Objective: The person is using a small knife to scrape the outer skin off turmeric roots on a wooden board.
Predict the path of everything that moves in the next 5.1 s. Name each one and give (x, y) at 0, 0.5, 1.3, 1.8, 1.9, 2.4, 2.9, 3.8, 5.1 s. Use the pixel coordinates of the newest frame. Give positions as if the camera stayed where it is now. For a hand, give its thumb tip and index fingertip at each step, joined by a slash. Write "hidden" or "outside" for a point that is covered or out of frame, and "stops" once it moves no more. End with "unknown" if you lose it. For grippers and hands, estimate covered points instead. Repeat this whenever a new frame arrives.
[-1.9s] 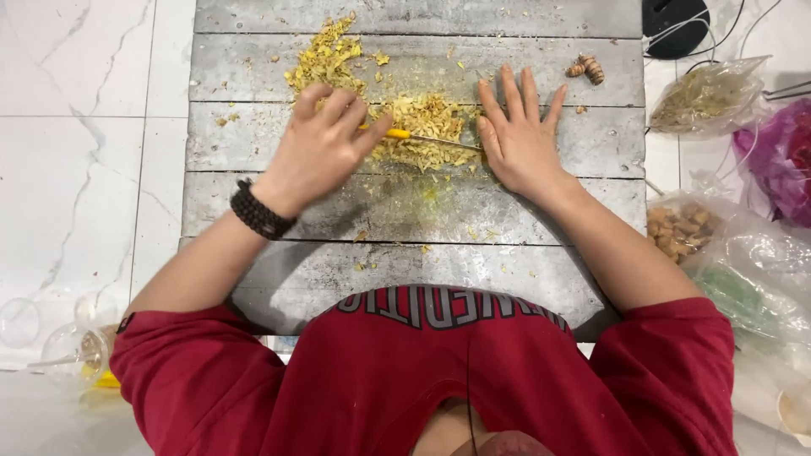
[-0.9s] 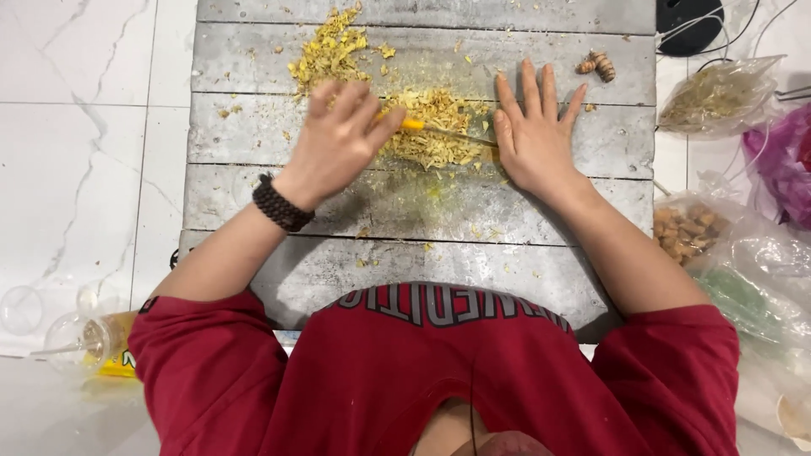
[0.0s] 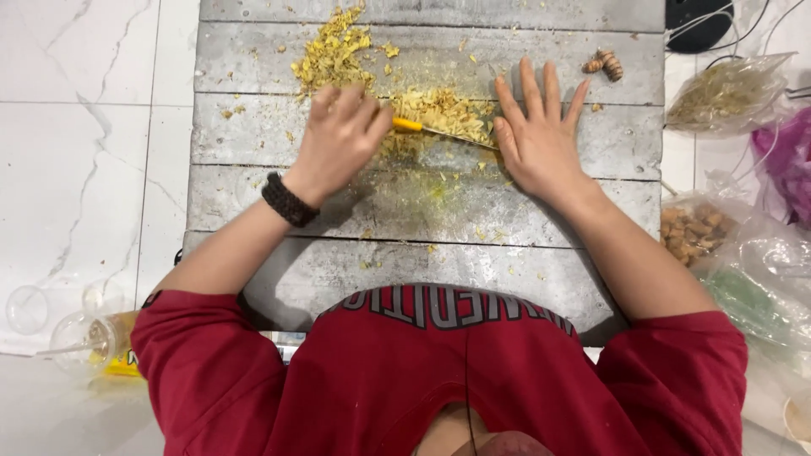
small yellow-handled knife: (427, 129) (432, 121) (429, 141) (432, 147) (435, 149) (430, 156) (431, 108) (427, 103) (438, 101)
left hand: (384, 110)/(383, 107) (397, 102)/(397, 98) (392, 138)/(390, 126) (387, 149)/(388, 134) (391, 150)/(391, 140) (378, 152)/(382, 146) (398, 74)/(391, 87) (397, 66)/(387, 74) (420, 79)/(409, 81)

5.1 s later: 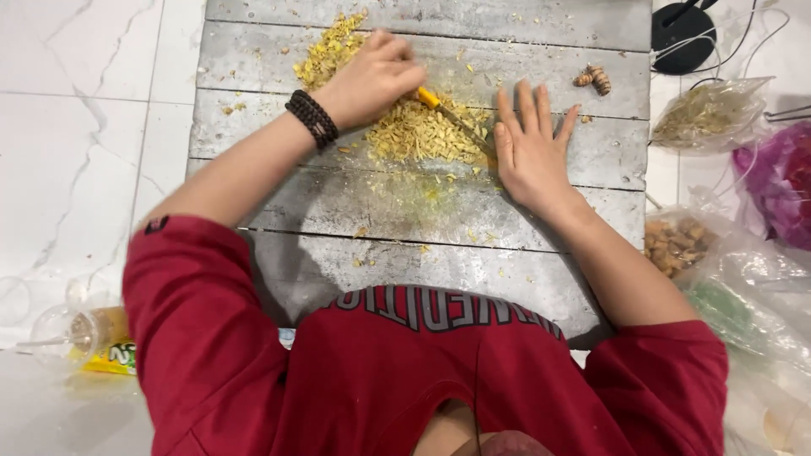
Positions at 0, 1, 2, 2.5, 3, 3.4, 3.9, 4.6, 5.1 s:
small yellow-handled knife: (441, 109) (430, 139) (424, 157) (434, 180) (429, 176) (429, 176) (398, 155) (379, 163) (392, 165)
pile of chopped pale turmeric shavings: (426, 130) (426, 130) (426, 130) (426, 130) (444, 139) (425, 132) stops
left hand: (425, 86)/(414, 88) (396, 118)/(391, 127) (391, 152)/(386, 152) (400, 183)/(399, 183) (448, 139)/(447, 135) (403, 161)/(386, 140) (365, 167)/(355, 164) (352, 180)/(344, 176) (350, 207)/(373, 165)
right hand: (499, 129)/(504, 89) (486, 134)/(488, 97) (492, 133)/(495, 95) (490, 134)/(495, 94) (483, 143)/(490, 107) (491, 139)/(491, 113) (529, 112)/(530, 73) (513, 122)/(507, 91) (507, 128)/(503, 102)

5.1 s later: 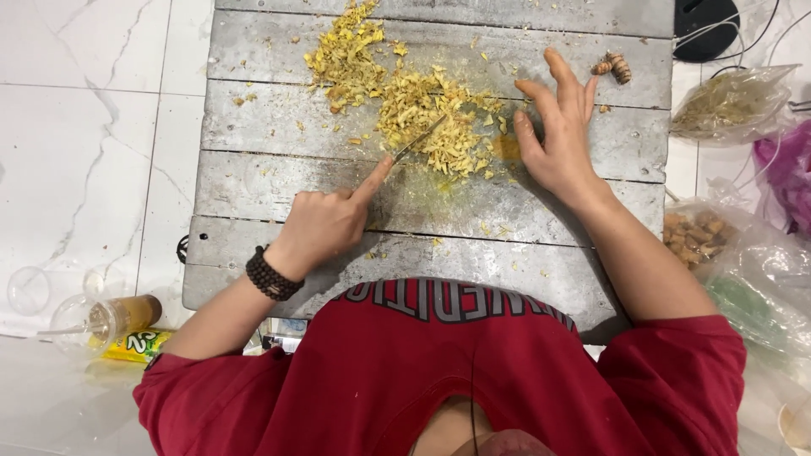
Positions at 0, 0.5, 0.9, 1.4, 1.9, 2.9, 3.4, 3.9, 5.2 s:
small yellow-handled knife: (400, 155) (400, 164) (408, 140) (415, 157) (385, 173) (378, 174) (370, 167) (401, 158) (433, 175)
left hand: (359, 197)/(382, 154) (364, 211)/(381, 172) (369, 183)/(390, 142) (382, 195)/(400, 161) (352, 214)/(366, 171) (329, 218)/(357, 174) (320, 203)/(352, 161) (353, 190)/(381, 161) (391, 182)/(408, 166)
right hand: (519, 115)/(517, 87) (517, 115)/(514, 90) (515, 115)/(514, 88) (513, 118)/(513, 90) (503, 129)/(473, 104) (454, 152)/(458, 148) (477, 134)/(479, 129) (484, 131)/(490, 118) (497, 119)/(498, 90)

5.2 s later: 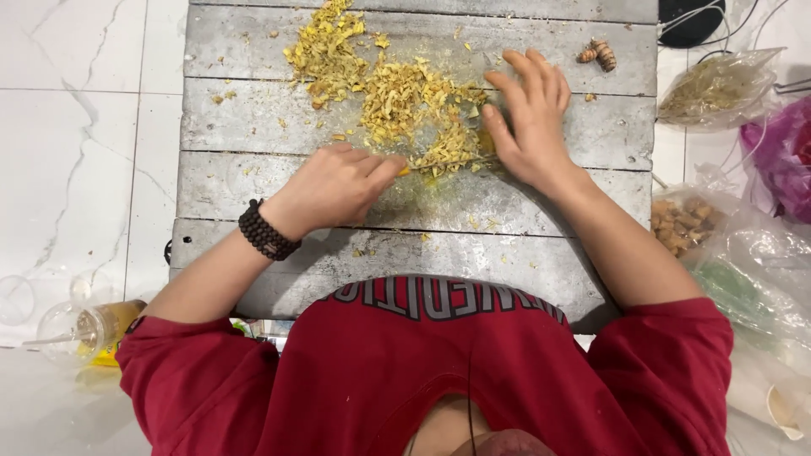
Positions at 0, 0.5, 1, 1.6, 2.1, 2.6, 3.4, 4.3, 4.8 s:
small yellow-handled knife: (421, 167) (427, 151) (437, 138) (437, 149) (437, 147) (441, 141) (449, 128) (448, 125) (455, 114)
left hand: (378, 176)/(395, 158) (399, 146)/(404, 139) (414, 126)/(404, 133) (415, 145)/(410, 142) (411, 139)/(407, 141) (417, 132)/(410, 131) (435, 118)/(421, 112) (435, 109)/(424, 108) (436, 97)/(431, 96)
right hand: (486, 106)/(486, 75) (486, 108)/(494, 58) (492, 108)/(490, 62) (499, 111)/(497, 61) (494, 111)/(498, 63) (498, 108)/(501, 69) (498, 106)/(500, 68) (495, 101)/(499, 62) (498, 100)/(504, 61)

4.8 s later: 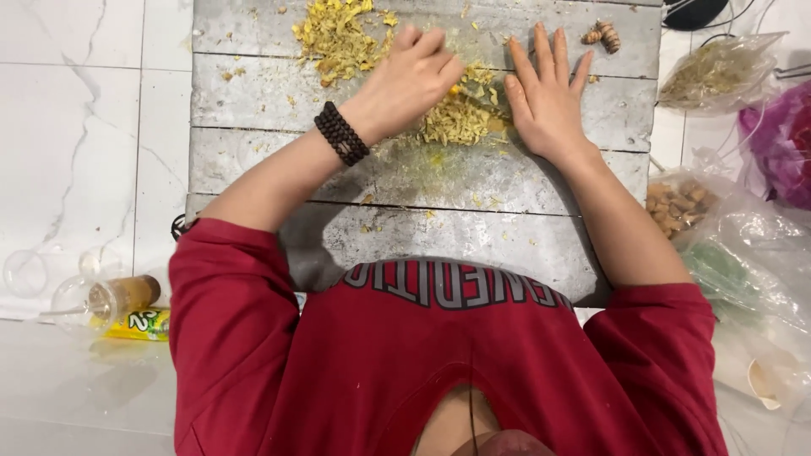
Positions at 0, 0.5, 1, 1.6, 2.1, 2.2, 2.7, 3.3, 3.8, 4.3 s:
small yellow-handled knife: (464, 94) (460, 103) (455, 111) (451, 132) (451, 127) (452, 119) (457, 112) (459, 111) (494, 70) (462, 91)
left hand: (445, 75)/(440, 74) (452, 85)/(437, 84) (440, 94)/(427, 102) (425, 133)/(423, 132) (428, 115)/(426, 114) (438, 107)/(427, 117) (443, 100)/(435, 97) (443, 99)/(438, 94) (483, 58)/(479, 50) (442, 76)/(439, 67)
right hand: (508, 80)/(515, 40) (507, 83)/(515, 35) (508, 87)/(514, 40) (506, 96)/(509, 52) (505, 99)/(506, 59) (505, 98)/(508, 58) (511, 98)/(513, 60) (511, 100)/(514, 62) (538, 95)/(543, 98) (494, 124)/(495, 120)

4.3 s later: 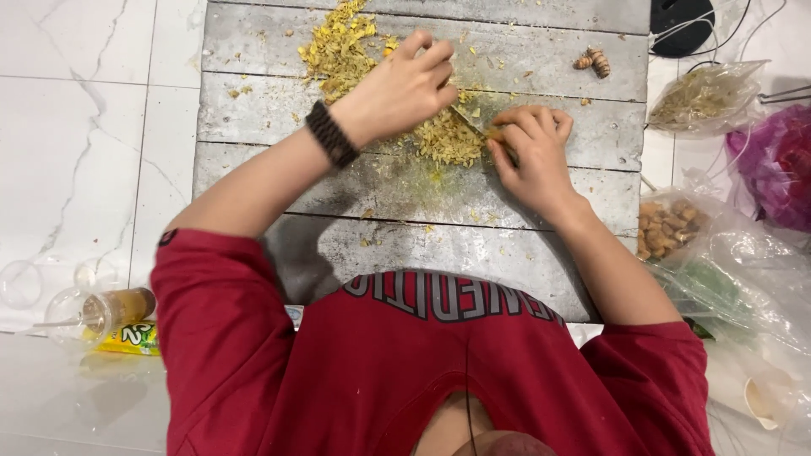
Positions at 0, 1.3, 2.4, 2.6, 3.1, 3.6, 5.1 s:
small yellow-handled knife: (457, 111) (445, 159) (451, 155) (447, 149) (446, 132) (444, 124) (454, 109)
pile of chopped pale turmeric shavings: (446, 128) (407, 121) stops
left hand: (438, 98)/(435, 89) (435, 178)/(420, 156) (425, 176)/(416, 159) (416, 159)/(420, 145) (410, 139)/(418, 110) (411, 121)/(416, 103) (417, 104)/(421, 96)
right hand: (488, 143)/(489, 140) (497, 100)/(500, 62) (512, 97)/(495, 80) (507, 99)/(496, 79) (508, 96)/(491, 63) (510, 99)/(495, 64) (521, 93)/(513, 53)

